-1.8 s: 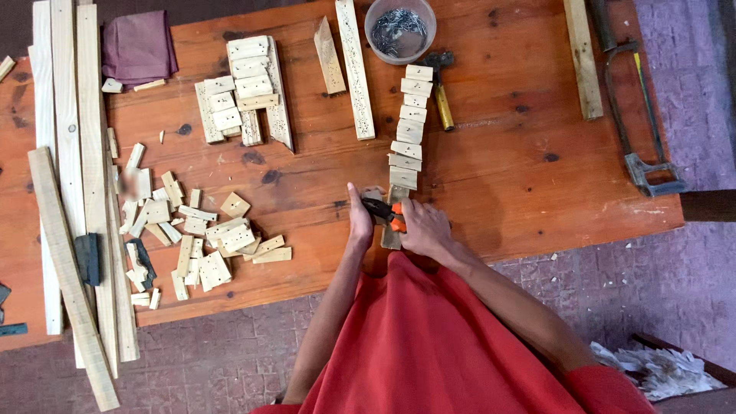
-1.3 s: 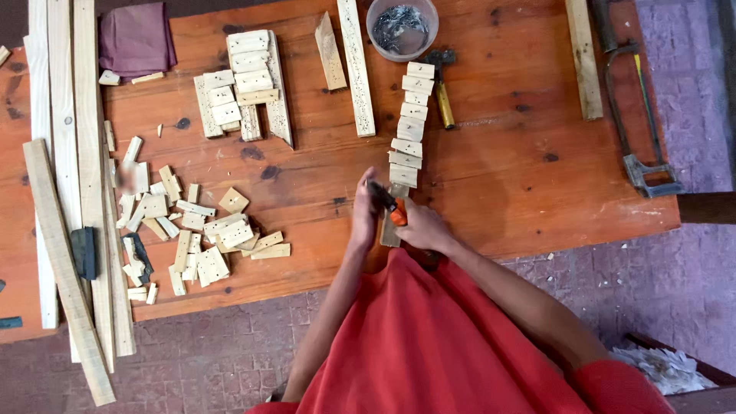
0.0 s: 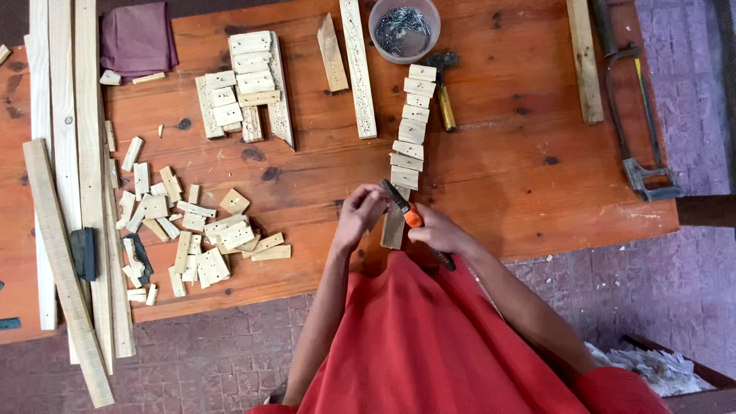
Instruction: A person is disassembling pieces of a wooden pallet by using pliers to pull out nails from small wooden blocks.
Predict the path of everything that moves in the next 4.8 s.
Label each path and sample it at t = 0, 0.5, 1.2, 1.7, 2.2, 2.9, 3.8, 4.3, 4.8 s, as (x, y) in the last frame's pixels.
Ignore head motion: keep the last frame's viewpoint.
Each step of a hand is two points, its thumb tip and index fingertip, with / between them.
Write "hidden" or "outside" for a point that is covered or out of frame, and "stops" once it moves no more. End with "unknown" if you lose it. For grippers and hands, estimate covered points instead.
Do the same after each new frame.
orange and black pliers: (412, 216) (410, 215) (430, 183) (453, 173) (435, 172) (346, 197) (313, 219) (342, 208) (380, 200)
small wooden block: hidden hidden hidden hidden (395, 139) (318, 215) (220, 203) (224, 201) (228, 198)
left hand: (379, 191)/(387, 191) (366, 181)/(372, 187) (387, 73)/(387, 74) (393, 47)/(390, 52) (391, 127)/(392, 121) (327, 222)/(306, 201) (214, 202)/(217, 191) (241, 188)/(239, 183) (352, 208)/(354, 206)
right hand: (411, 240)/(414, 226) (406, 237)/(406, 219) (429, 208)/(426, 187) (450, 190)/(452, 180) (425, 186)/(430, 180) (330, 207)/(340, 207) (304, 233)/(305, 227) (336, 221)/(338, 210) (375, 209)/(388, 197)

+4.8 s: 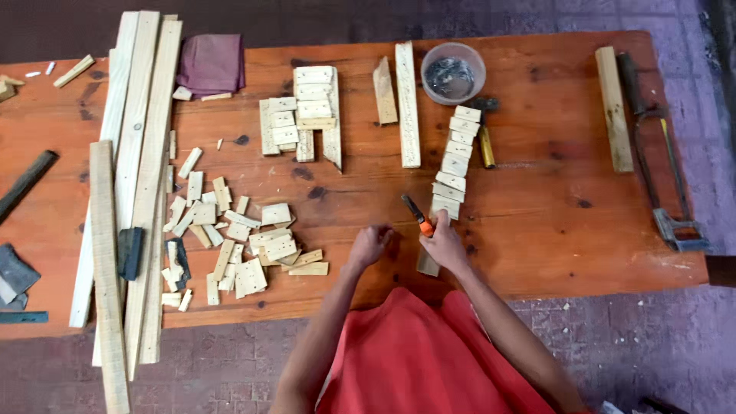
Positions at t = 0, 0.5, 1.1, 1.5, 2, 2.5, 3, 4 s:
orange and black pliers: (425, 227) (474, 223) (478, 224) (472, 220) (466, 226) (467, 227) (473, 224) (461, 216)
left hand: (393, 233)/(394, 232) (435, 221)/(431, 209) (453, 228)/(442, 197) (455, 226)/(441, 196) (454, 226)/(440, 196) (453, 226)/(440, 197) (455, 225)/(441, 196) (449, 225)/(432, 197)
right hand: (421, 235)/(433, 225) (472, 237)/(477, 226) (481, 243)/(479, 227) (477, 236)/(476, 221) (472, 241)/(479, 223) (471, 242)/(476, 231) (474, 238)/(479, 227) (469, 233)/(473, 215)

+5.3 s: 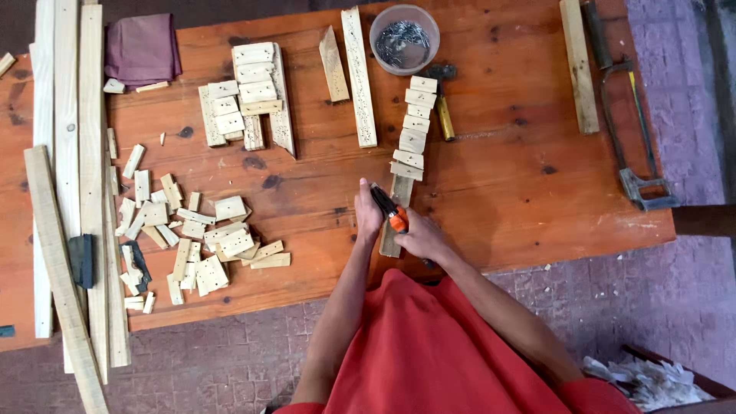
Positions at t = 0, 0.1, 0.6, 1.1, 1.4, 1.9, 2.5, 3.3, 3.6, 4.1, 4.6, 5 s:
orange and black pliers: (397, 219) (397, 219) (392, 220) (389, 215) (387, 209) (384, 212) (396, 217) (413, 208) (408, 206) (401, 207) (400, 215) (404, 215)
small wooden block: (376, 195) (376, 196) (373, 199) (370, 189) (364, 188) (361, 191) (360, 185) (377, 197) (379, 182) (373, 186) (373, 190) (367, 192)
left hand: (365, 177)/(389, 198) (365, 177)/(386, 199) (366, 179)/(377, 200) (347, 170)/(379, 183) (344, 175)/(375, 182) (342, 173)/(372, 186) (324, 169)/(357, 173) (357, 169)/(381, 175) (362, 174)/(375, 157) (348, 168)/(380, 162) (359, 174)/(385, 173) (355, 175)/(377, 172)
right hand: (397, 240)/(401, 226) (399, 242)/(402, 229) (390, 245)/(391, 234) (387, 234)/(395, 220) (390, 225)/(399, 208) (390, 230)/(396, 212) (397, 238)/(403, 215) (418, 226)/(422, 202) (408, 224)/(419, 206) (401, 226)/(413, 202) (402, 235)/(408, 214) (403, 236)/(402, 224)

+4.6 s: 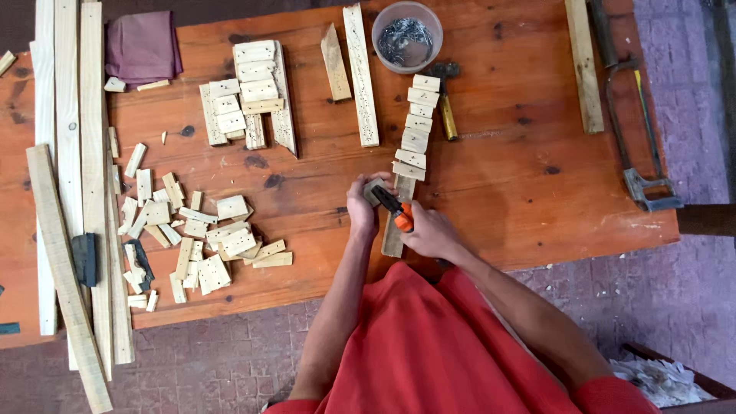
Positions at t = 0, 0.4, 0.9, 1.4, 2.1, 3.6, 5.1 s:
orange and black pliers: (403, 216) (407, 216) (418, 209) (404, 215) (415, 214) (419, 230) (417, 214)
small wooden block: (375, 191) (370, 192) (378, 193) (377, 188) (383, 183) (374, 209) (393, 190)
left hand: (361, 175)/(388, 174) (358, 176)/(380, 172) (359, 171)/(397, 173) (353, 174)/(384, 168) (352, 166)/(380, 158) (368, 178)/(395, 191) (367, 165)/(409, 172)
right hand: (405, 236)/(411, 215) (405, 237)/(405, 225) (425, 230)/(430, 198) (406, 234)/(416, 215) (414, 236)/(418, 224) (425, 257)/(416, 243) (418, 233)/(429, 210)

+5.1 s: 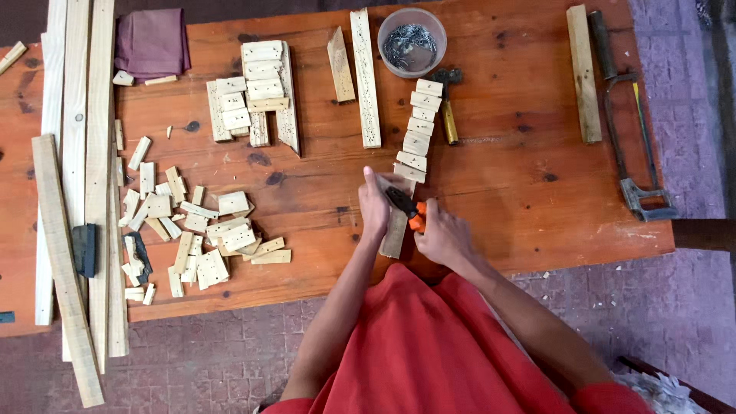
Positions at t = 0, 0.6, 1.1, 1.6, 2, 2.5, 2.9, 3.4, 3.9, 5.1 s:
orange and black pliers: (416, 216) (421, 230) (411, 221) (433, 212) (429, 220) (428, 215) (415, 216) (414, 222) (413, 221) (432, 203)
small wooden block: (393, 191) (391, 212) (388, 187) (395, 208) (394, 216) (393, 208) (395, 190) (394, 193) (389, 197) (376, 205)
left hand: (368, 165)/(409, 174) (398, 182)/(405, 214) (377, 177)/(401, 171) (391, 177)/(412, 195) (404, 189)/(413, 209) (418, 174)/(416, 191) (371, 167)/(400, 168) (380, 175)/(402, 176) (377, 179)/(396, 176) (345, 178)/(385, 179)
right hand: (417, 235)/(428, 212) (427, 252)/(428, 236) (409, 241)/(419, 224) (443, 230)/(442, 199) (438, 238)/(436, 210) (433, 230)/(433, 208) (414, 233)/(424, 212) (414, 242)/(422, 228) (414, 244)/(420, 229) (431, 226)/(434, 197)

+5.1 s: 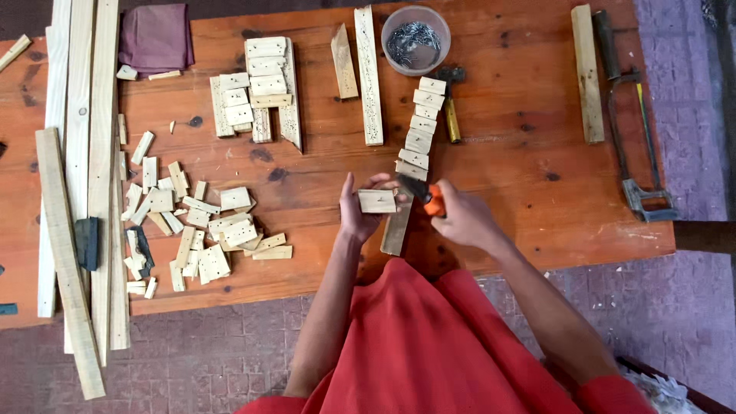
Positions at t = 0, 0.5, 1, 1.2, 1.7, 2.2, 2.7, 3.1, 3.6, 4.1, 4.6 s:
orange and black pliers: (434, 200) (433, 211) (430, 213) (429, 212) (434, 214) (421, 210) (409, 217) (404, 219) (394, 208) stops
small wooden block: (377, 201) (387, 220) (384, 220) (383, 219) (394, 221) (387, 192) (377, 199) (373, 198) (369, 181) (376, 189) (371, 188)
left hand: (348, 173)/(387, 175) (395, 186)/(417, 198) (391, 191)/(415, 200) (390, 188)/(415, 199) (407, 191)/(426, 207) (370, 171)/(393, 175) (370, 173)/(389, 184) (367, 174)/(387, 181) (343, 172)/(370, 162) (343, 179)/(386, 169) (336, 175)/(382, 166)
right hand: (433, 223)/(436, 194) (451, 223)/(433, 197) (447, 226)/(433, 201) (443, 221)/(430, 207) (448, 225)/(439, 214) (424, 228)/(435, 211) (412, 237)/(423, 216) (405, 238)/(415, 219) (395, 231)/(404, 206) (403, 228)/(409, 209) (397, 223)/(403, 211)

